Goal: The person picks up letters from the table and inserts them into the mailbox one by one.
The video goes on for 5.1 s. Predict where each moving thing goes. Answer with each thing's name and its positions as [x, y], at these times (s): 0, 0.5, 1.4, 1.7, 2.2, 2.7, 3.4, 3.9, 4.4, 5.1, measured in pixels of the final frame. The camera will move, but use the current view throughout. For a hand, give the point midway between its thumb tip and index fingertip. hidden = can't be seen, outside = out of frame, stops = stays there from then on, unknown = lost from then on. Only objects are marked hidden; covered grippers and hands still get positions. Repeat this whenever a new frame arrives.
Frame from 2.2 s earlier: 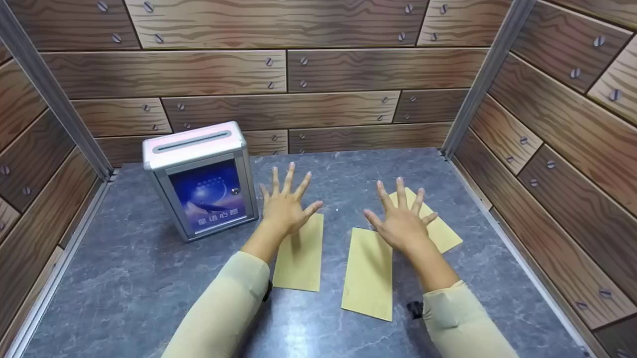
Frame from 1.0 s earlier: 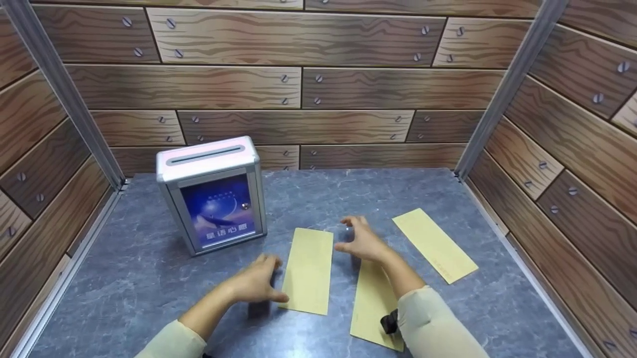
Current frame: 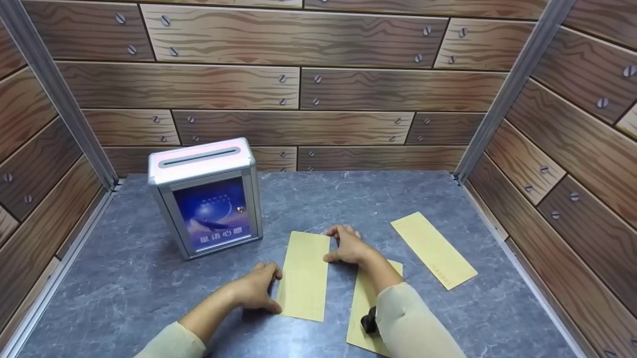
tan paper envelope: [304, 274] [304, 273] [304, 269] [306, 262] [310, 249] [310, 240] [297, 236] [286, 229] [276, 222] [265, 197]
left hand: [291, 297] [291, 296] [291, 295] [293, 289] [296, 273] [297, 266] [282, 238] [271, 215] [261, 206] [246, 190]
right hand: [335, 251] [334, 251] [336, 238] [338, 230] [344, 216] [345, 207] [331, 211] [321, 205] [313, 202] [304, 177]

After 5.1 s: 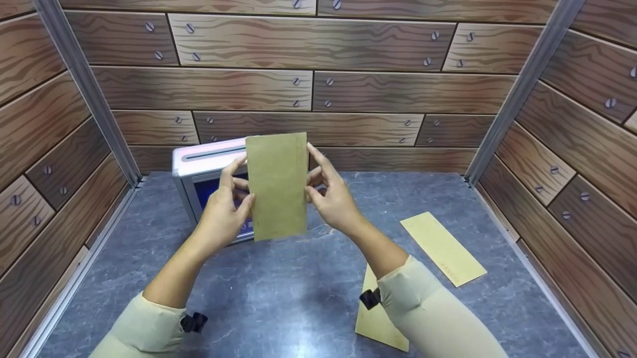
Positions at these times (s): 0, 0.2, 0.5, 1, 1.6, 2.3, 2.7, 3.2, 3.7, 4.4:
tan paper envelope: [279, 189] [273, 180] [262, 161] [246, 128] [230, 133] [219, 137] [220, 141] [222, 140] [227, 144] [230, 149]
left hand: [262, 183] [256, 174] [242, 158] [222, 128] [210, 141] [201, 129] [206, 131] [215, 137] [220, 145] [218, 155]
right hand: [316, 172] [311, 164] [305, 145] [294, 115] [275, 118] [263, 123] [258, 119] [255, 128] [261, 139] [267, 149]

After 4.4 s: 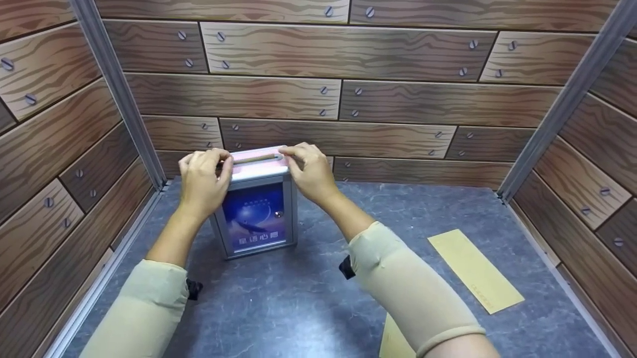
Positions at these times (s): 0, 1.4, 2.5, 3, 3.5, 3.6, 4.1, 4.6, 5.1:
tan paper envelope: [393, 341] [393, 341] [393, 341] [434, 335] [433, 333] [433, 330] [441, 321] [436, 307] [427, 300]
left hand: [244, 165] [338, 246] [390, 305] [393, 326] [392, 326] [392, 326] [391, 326] [387, 312] [379, 301]
right hand: [293, 160] [406, 232] [436, 291] [437, 292] [436, 291] [435, 290] [438, 276] [439, 256] [431, 240]

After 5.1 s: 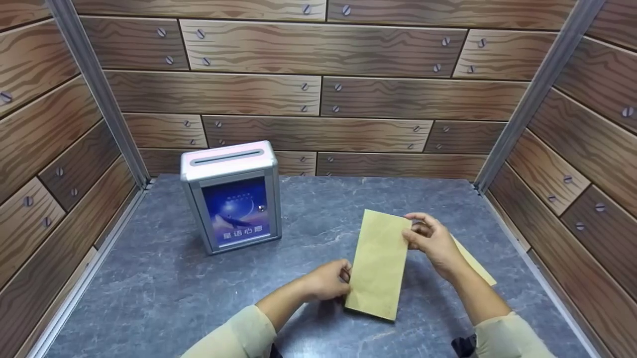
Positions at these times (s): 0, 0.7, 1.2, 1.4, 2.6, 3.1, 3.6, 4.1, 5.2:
tan paper envelope: [379, 265] [369, 267] [358, 262] [356, 259] [340, 246] [327, 232] [311, 219] [299, 207] [268, 164]
left hand: [360, 288] [350, 246] [344, 228] [342, 226] [325, 219] [311, 205] [293, 195] [278, 190] [245, 151]
right hand: [409, 229] [393, 227] [385, 221] [385, 220] [369, 216] [356, 202] [343, 191] [333, 182] [310, 142]

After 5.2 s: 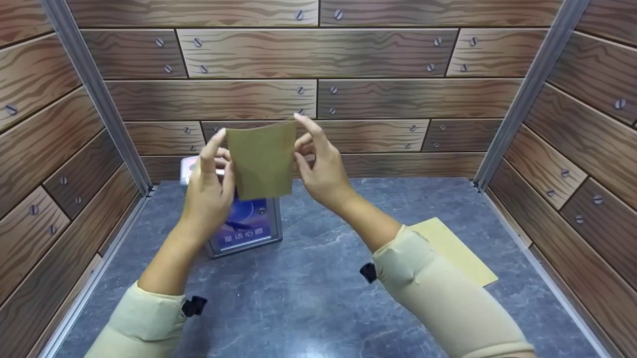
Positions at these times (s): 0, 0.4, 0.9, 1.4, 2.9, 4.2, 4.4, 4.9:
tan paper envelope: [263, 165] [249, 150] [232, 144] [229, 144] [233, 159] hidden hidden hidden
left hand: [242, 154] [225, 139] [209, 140] [209, 136] [223, 165] [295, 179] [313, 187] [357, 205]
right hand: [305, 143] [293, 127] [278, 129] [272, 132] [268, 159] [397, 193] [423, 206] [468, 241]

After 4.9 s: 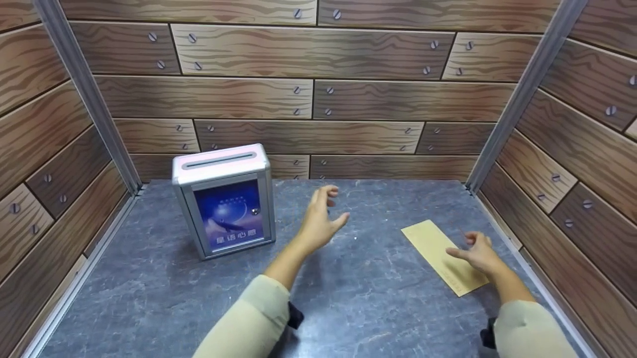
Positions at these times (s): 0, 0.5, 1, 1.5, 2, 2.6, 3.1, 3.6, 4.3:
tan paper envelope: [444, 257] [444, 257] [454, 254] [455, 248] [455, 250] [437, 251] [415, 248] [379, 236] [361, 229]
left hand: [352, 207] [397, 228] [413, 243] [409, 244] [408, 244] [397, 240] [377, 225] [357, 206] [344, 193]
right hand: [461, 244] [466, 264] [464, 267] [464, 267] [463, 268] [459, 270] [432, 269] [399, 261] [376, 227]

